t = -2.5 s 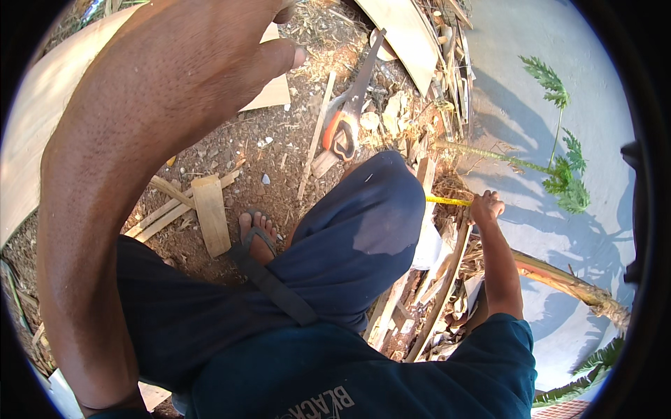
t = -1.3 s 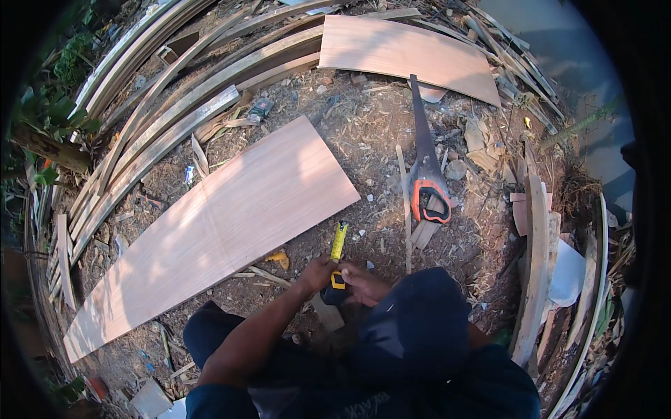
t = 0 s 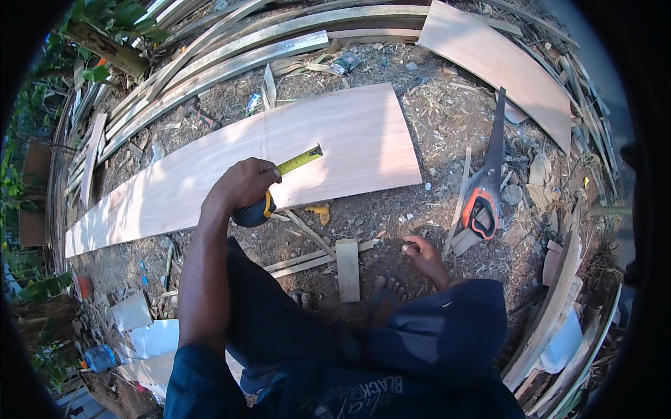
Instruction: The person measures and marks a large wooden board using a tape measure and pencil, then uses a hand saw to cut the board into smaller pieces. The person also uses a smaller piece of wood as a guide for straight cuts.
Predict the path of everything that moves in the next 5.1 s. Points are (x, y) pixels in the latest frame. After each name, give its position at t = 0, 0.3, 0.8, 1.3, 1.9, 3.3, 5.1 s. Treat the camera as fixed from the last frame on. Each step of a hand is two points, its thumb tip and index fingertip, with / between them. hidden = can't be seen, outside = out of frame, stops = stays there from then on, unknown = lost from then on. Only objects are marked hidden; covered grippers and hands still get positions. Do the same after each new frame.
yellow and black tape measure: (255, 209) (231, 216) (217, 231) (335, 192) (309, 192) (244, 302) (265, 300)
left hand: (276, 172)/(274, 178) (250, 180)/(250, 185) (238, 201)/(237, 207) (336, 187)/(337, 181) (300, 179)/(305, 176) (242, 286)/(243, 284) (266, 280)/(263, 282)
right hand: (403, 249)/(405, 241) (409, 267)/(413, 258) (409, 265)/(411, 255) (410, 200)/(408, 192) (397, 245)/(396, 237) (410, 254)/(410, 244) (415, 249)/(414, 242)

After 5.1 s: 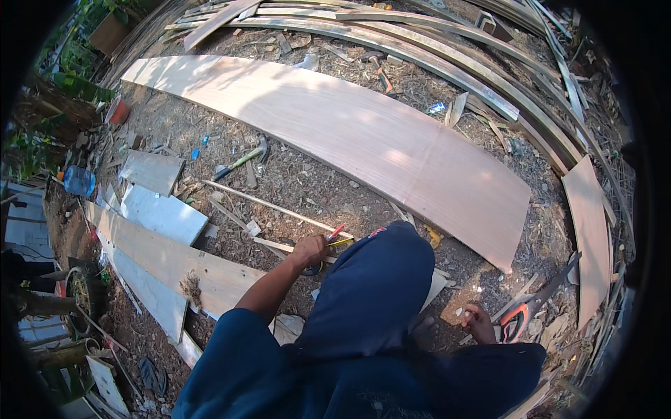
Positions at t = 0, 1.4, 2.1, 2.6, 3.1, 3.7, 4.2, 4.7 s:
yellow and black tape measure: (312, 265) (442, 281) (412, 244) stops
red and white marker pen: (334, 233) (485, 298) (496, 277) (500, 280) (494, 286) (494, 281) (513, 281) (512, 264)
left hand: (330, 250)/(321, 248) (472, 287)/(458, 285) (442, 239)/(427, 236) stops
right hand: (466, 315)/(465, 309) (489, 285)/(485, 282) (494, 265)/(492, 271) (506, 275)/(505, 274) (498, 264)/(497, 264) (496, 263)/(499, 263) (527, 278)/(525, 266) (499, 262)/(499, 261)

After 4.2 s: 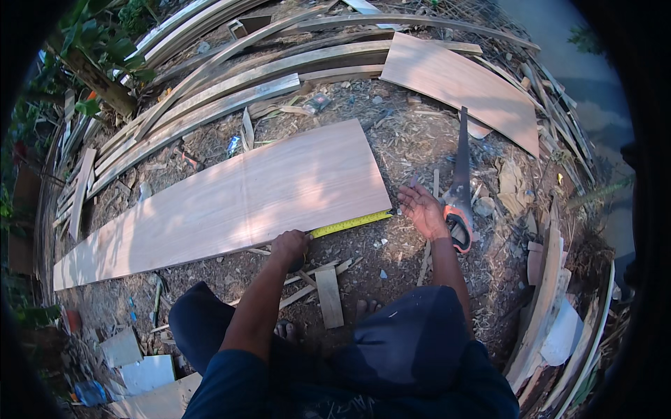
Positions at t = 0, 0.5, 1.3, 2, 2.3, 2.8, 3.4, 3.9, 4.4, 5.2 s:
yellow and black tape measure: (298, 260) (296, 262) (294, 262) (295, 264) (283, 276) (310, 265) (373, 253) (388, 269) (419, 226) (415, 212)
red and white marker pen: (409, 204) (396, 192) (392, 191) (408, 191) (400, 218) (381, 228) (370, 234) (373, 261) (396, 231) (393, 215)
left hand: (311, 237)/(304, 244) (310, 237)/(303, 247) (310, 237)/(301, 246) (309, 238)/(300, 247) (303, 257)/(297, 263) (315, 232)/(321, 239) (354, 227)/(365, 227) (333, 233)/(340, 232) (328, 230)/(332, 227) (316, 228)/(322, 224)
right hand: (417, 190)/(410, 181) (381, 204)/(382, 202) (382, 204)/(384, 205) (393, 201)/(392, 202) (393, 228)/(390, 228) (370, 237)/(361, 240) (368, 247)/(355, 233) (378, 277)/(378, 259) (408, 243)/(402, 222) (404, 222)/(399, 204)

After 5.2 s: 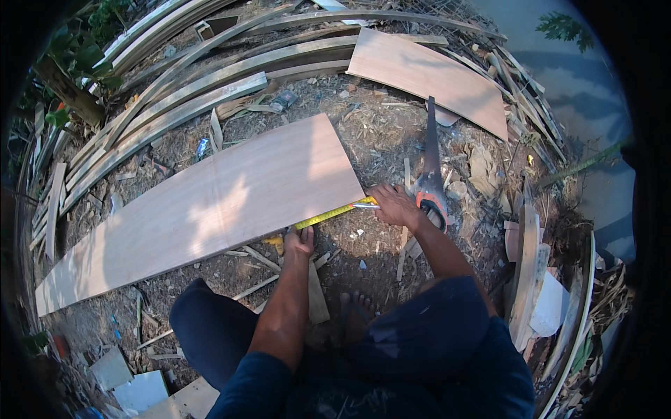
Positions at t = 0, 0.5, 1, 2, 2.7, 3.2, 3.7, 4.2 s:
yellow and black tape measure: (388, 201) (389, 205) (417, 199) (417, 195) (420, 207) (374, 277) (369, 265) (367, 224)
red and white marker pen: (367, 205) (370, 211) (396, 200) (394, 195) (396, 208) (375, 257) (376, 238) (373, 191)
left hand: (291, 225)/(296, 221) (289, 228)/(295, 222) (285, 228)/(291, 222) (283, 228)/(290, 222) (290, 230)/(295, 226) (304, 265)/(299, 258) (322, 232)/(318, 229) (259, 146)/(257, 147)
right hand: (378, 211)/(371, 194) (379, 216)/(375, 196) (406, 208)/(403, 189) (406, 201)/(401, 185) (409, 216)/(404, 198) (371, 270)/(371, 256) (375, 249)/(361, 247) (373, 201)/(361, 204)

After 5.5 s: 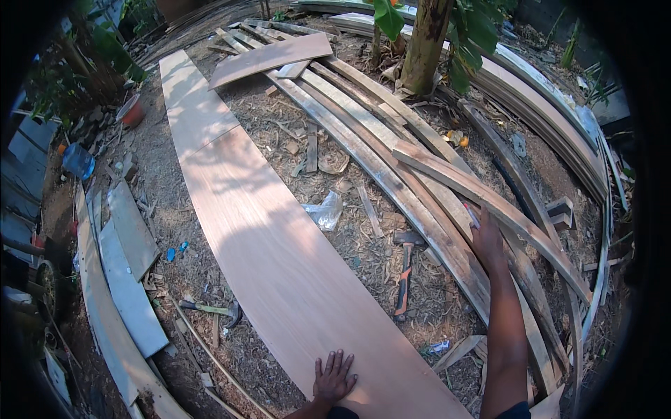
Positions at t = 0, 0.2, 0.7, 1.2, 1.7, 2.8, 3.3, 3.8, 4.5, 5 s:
red and white marker pen: (473, 217) (483, 190) (475, 198) (446, 249) hidden outside hidden hidden outside outside
narrow weathered wooden plank: (498, 206) (498, 203) (491, 210) (486, 254) outside hidden hidden outside outside outside
left hand: (355, 375)/(351, 356) (354, 377)/(351, 359) (354, 381)/(349, 360) (347, 378)/(342, 358) (351, 368)/(345, 345) outside outside outside outside outside
right hand: (473, 227)/(484, 206) (483, 201)/(496, 182) (475, 204)/(485, 194) (463, 247)/(465, 238) outside outside unknown

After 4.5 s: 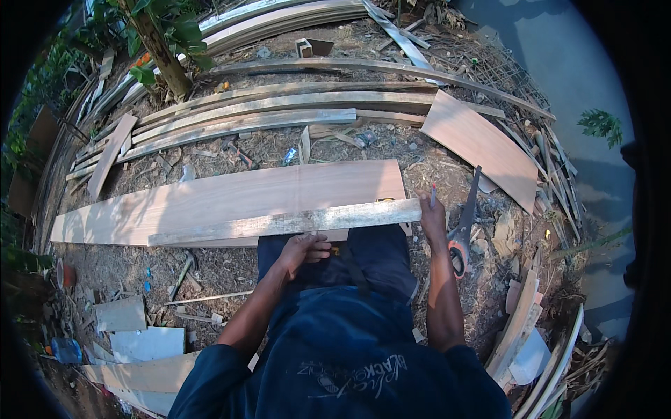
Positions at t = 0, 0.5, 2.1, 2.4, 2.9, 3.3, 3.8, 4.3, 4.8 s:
yellow and black tape measure: (386, 200) (386, 200) (386, 200) (386, 203) (452, 219) (406, 220) (334, 225) (328, 251) (318, 222)
red and white marker pen: (433, 198) (439, 201) (406, 216) (391, 206) (471, 232) (426, 228) (356, 220) (346, 238) (339, 215)
narrow weathered wooden plank: (299, 222) (300, 205) (286, 223) (286, 220) (308, 222) (302, 225) (294, 227) stops
left hand: (316, 229)/(319, 231) (312, 219)/(308, 192) (312, 218)/(303, 213) (312, 214)/(302, 210) (338, 216)/(327, 215) (331, 229)/(325, 211) (322, 233)/(336, 205) (325, 244)/(331, 221) (300, 225)/(320, 205)
right hand: (421, 192)/(416, 191) (425, 199)/(422, 197) (398, 221)/(400, 227) (382, 211)/(393, 217) (459, 235)/(450, 233) (410, 244)/(405, 232) (342, 232)/(343, 218) (341, 247)/(333, 238) (330, 221)/(323, 217)

